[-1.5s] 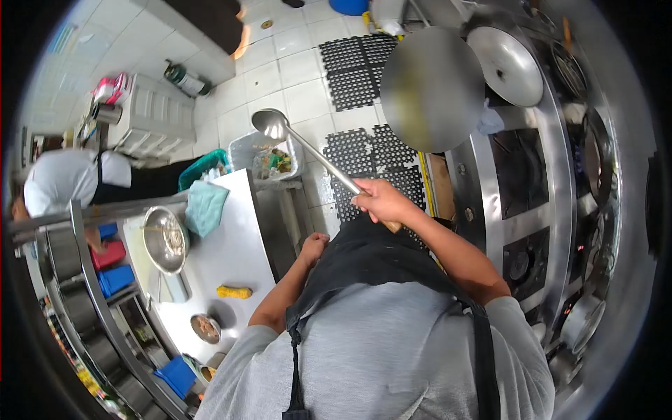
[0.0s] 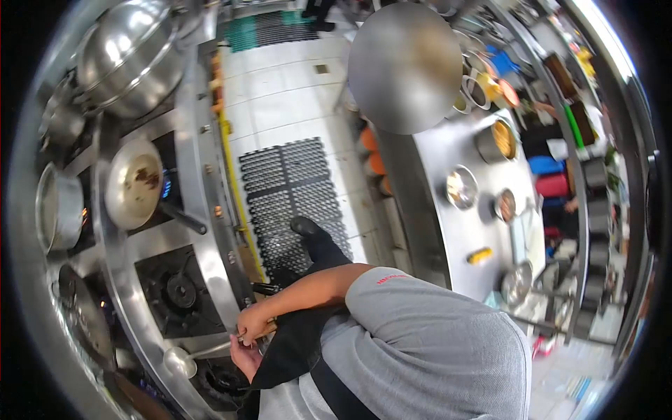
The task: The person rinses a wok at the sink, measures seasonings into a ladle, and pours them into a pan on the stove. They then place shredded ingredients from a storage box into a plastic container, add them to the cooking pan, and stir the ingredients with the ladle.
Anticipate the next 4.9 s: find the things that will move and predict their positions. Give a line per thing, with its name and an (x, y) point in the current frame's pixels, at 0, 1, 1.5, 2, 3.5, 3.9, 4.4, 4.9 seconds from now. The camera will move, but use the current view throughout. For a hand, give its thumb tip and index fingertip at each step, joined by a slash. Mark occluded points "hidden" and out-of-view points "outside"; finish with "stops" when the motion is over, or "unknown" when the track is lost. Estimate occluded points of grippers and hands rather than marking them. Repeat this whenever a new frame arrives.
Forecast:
round clear plastic container of dark dried food: hidden hidden hidden hidden (274, 215) (253, 215) (243, 208) (235, 231)
round orange lid: hidden hidden hidden hidden (283, 163) (242, 160) (209, 145) (202, 156)
left hand: (229, 337)/(238, 335) (318, 302)/(318, 305) (320, 241)/(318, 243) (315, 244)/(313, 252) (246, 150)/(260, 160) (222, 158)/(234, 154) (197, 170)/(212, 169) (190, 185)/(204, 179)
right hand: (251, 343)/(253, 334) (375, 271)/(373, 265) (390, 223)/(389, 227) (354, 156)/(350, 164) (299, 161)/(252, 127) (293, 181)/(193, 155) (203, 100)/(189, 93) (234, 214)/(193, 208)

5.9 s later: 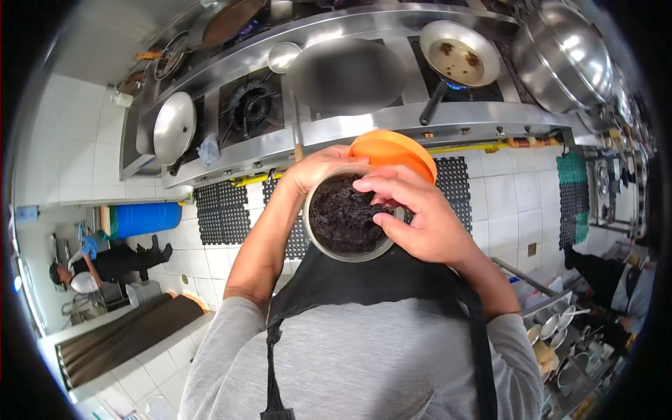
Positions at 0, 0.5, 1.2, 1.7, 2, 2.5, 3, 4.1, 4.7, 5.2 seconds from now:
round clear plastic container of dark dried food: (351, 214) (268, 192) (179, 170) (219, 168) (258, 211) (381, 242) (471, 280) hidden hidden hidden
round orange lid: (394, 156) (302, 155) (189, 134) (218, 115) (237, 221) (381, 277) (470, 282) hidden hidden hidden
clump of dark dried mushroom: (380, 206) (212, 143) (145, 51) hidden hidden hidden hidden hidden hidden hidden
left hand: (366, 158)/(380, 164) (271, 149)/(284, 148) (177, 140)/(189, 138) (230, 139)/(250, 140) (296, 192)/(318, 198) (431, 243)/(438, 231) (481, 271)/(481, 266) (459, 278)/(454, 279) (393, 215)/(391, 214) (335, 249)/(339, 245)
right hand: (382, 219)/(362, 189) (230, 143)/(226, 124) (159, 107)/(170, 91) (224, 142)/(221, 120) (219, 268)/(227, 239) (389, 326)/(402, 316) (409, 344)/(400, 349) (387, 346)/(382, 352) (381, 347)/(374, 362) (335, 374)/(334, 381)

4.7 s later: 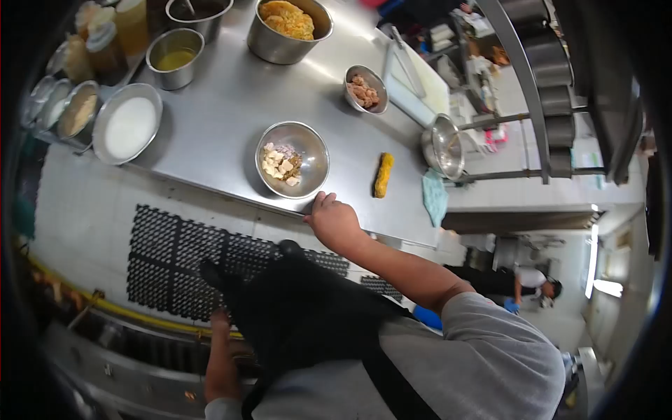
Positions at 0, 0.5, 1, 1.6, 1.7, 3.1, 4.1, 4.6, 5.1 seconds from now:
yellow food roll: (383, 175) (396, 170) (355, 273) outside outside stops
silver wok with black handle: (406, 412) (406, 412) (406, 412) (406, 412) (406, 412) (406, 412) (412, 408) outside (450, 401)
left hand: (226, 310)/(227, 309) (313, 341)/(305, 338) (332, 359)/(327, 356) (376, 343)/(376, 337) (378, 344)/(378, 339) (412, 400)/(407, 396) (417, 398)/(419, 397) (460, 402)/(460, 401) (461, 391)/(462, 389)
right hand: (309, 220)/(326, 196) (378, 187)/(384, 175) (365, 262)/(363, 266) outside outside (285, 330)/(284, 323) (314, 323)/(313, 321) (385, 299)/(384, 298) (410, 417)/(404, 417)

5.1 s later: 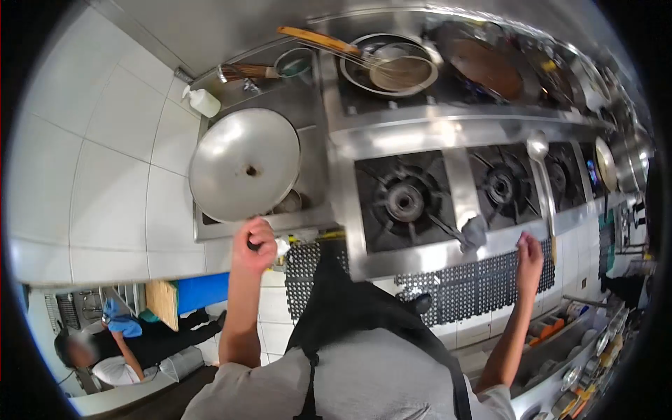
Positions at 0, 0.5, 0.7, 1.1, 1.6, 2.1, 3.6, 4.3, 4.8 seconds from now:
silver wok with black handle: (245, 166) (252, 186) (253, 184) (256, 185) (256, 145) (273, 122) (254, 138) (249, 127) (249, 123)
chrome faucet handle: hidden (239, 88) (244, 88) (225, 81) stops
left hand: (256, 219)/(253, 225) (240, 225)/(241, 225) (236, 225)/(242, 225) (238, 228)/(236, 231) (235, 181)/(229, 187) (252, 163)/(244, 169) (235, 177)/(235, 181) (232, 166)/(233, 169) (232, 161)/(234, 166)
right hand: (519, 244)/(518, 239) (250, 105)/(257, 107) (256, 101)/(259, 98) (246, 83)/(249, 90) (354, 244)/(353, 259) (356, 361)/(349, 360) (395, 342)/(391, 341) (384, 344)/(382, 344) (379, 343)/(377, 342)

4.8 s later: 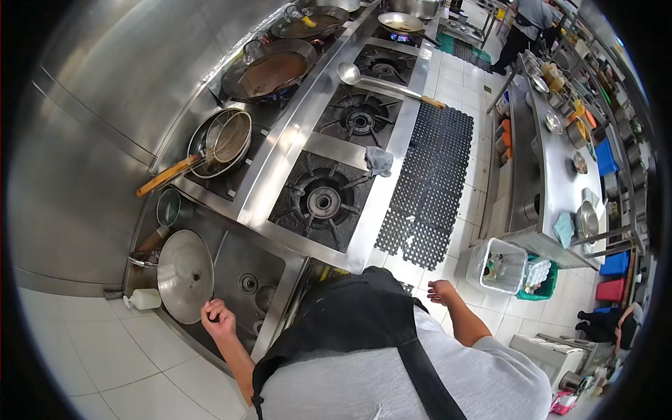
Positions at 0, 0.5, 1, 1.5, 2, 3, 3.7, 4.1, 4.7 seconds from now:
silver wok with black handle: (186, 276) (187, 274) (185, 277) (184, 280) (188, 279) (190, 289) (192, 286) (193, 283) (198, 267)
chrome faucet handle: (141, 262) (141, 262) (141, 262) (141, 262) (141, 262) (141, 262) (149, 264) (155, 262) hidden
left hand: (204, 302)/(209, 303) (205, 301)/(210, 302) (205, 304)/(207, 307) (208, 303)/(209, 308) (212, 305)/(215, 306) (223, 312)/(224, 314) (229, 313)/(231, 312) (230, 311)/(232, 312) (222, 323)/(226, 325)
right hand: (429, 284)/(427, 286) (427, 284)/(426, 286) (427, 281)/(427, 284) (425, 278)/(424, 283) (423, 275)/(423, 280) (289, 226)/(290, 224) (156, 262)/(149, 263) (177, 246)/(171, 251) (450, 241)/(452, 232)

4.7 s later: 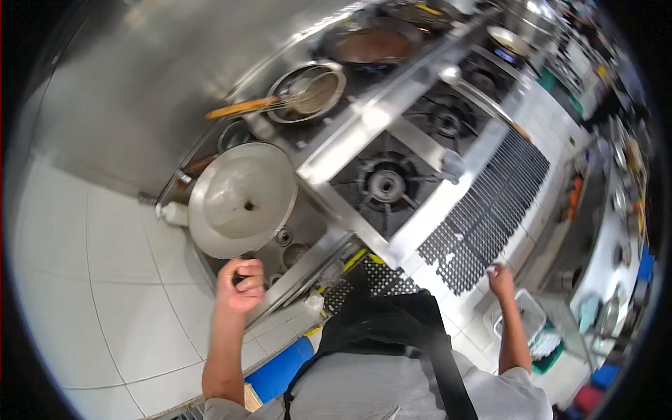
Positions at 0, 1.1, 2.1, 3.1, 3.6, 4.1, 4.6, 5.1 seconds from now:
silver wok with black handle: (243, 201) (405, 175) (384, 177) (385, 174) (385, 174) (385, 174) (385, 174) (383, 182)
green utility lighter: hidden hidden hidden hidden (588, 149) (469, 187) (454, 190) (446, 194)
left hand: (244, 262)/(247, 265) (422, 229)/(422, 232) (408, 218)/(411, 222) (514, 187)/(512, 189) (453, 248)/(446, 258) (426, 233)/(421, 235) (433, 231)/(436, 232) (429, 230)/(416, 228)
right hand: (488, 273)/(494, 265) (514, 365)/(512, 364) (536, 242)/(537, 240) unknown

